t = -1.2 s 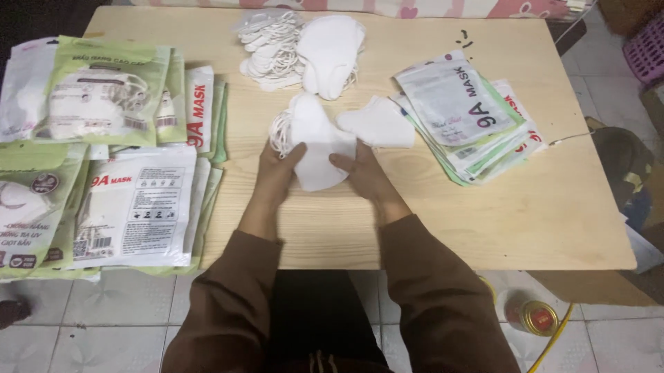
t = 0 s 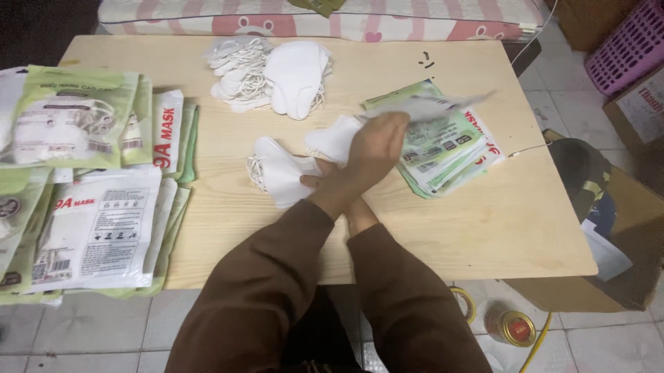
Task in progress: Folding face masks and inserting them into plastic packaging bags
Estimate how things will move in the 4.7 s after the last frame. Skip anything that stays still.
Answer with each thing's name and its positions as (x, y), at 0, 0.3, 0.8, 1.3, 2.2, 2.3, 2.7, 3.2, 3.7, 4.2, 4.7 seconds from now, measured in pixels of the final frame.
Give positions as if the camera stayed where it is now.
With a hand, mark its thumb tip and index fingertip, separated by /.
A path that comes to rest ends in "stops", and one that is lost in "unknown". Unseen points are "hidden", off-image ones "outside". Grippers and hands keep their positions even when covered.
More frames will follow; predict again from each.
stack of folded white face masks: (285, 172) (287, 169) (347, 180) (408, 191) (340, 247) (340, 249) (334, 251) (329, 243) (317, 217) (303, 207) (303, 208)
white 9A mask plastic bag: (434, 108) (447, 120) (288, 160) (292, 225) (278, 220) (274, 216) (267, 212) (285, 215) (288, 216) (296, 214) (295, 215)
left hand: (403, 129)/(407, 121) (403, 137)/(410, 127) (214, 161)/(213, 163) (275, 227)/(267, 211) (318, 237)/(316, 232) (307, 231)/(308, 227) (300, 226)/(301, 225) (316, 238)/(314, 237) (318, 240)/(315, 243) (329, 247)/(324, 242) (321, 284)/(321, 248)
right hand: (312, 182)/(314, 166) (313, 170)/(319, 153) (327, 169)/(337, 156) (415, 211)/(431, 191) (354, 254)/(355, 242) (354, 254)/(355, 243) (349, 252)/(347, 234) (336, 246)/(339, 236) (332, 253)/(329, 243) (331, 233)/(328, 229) (344, 214)/(341, 199)

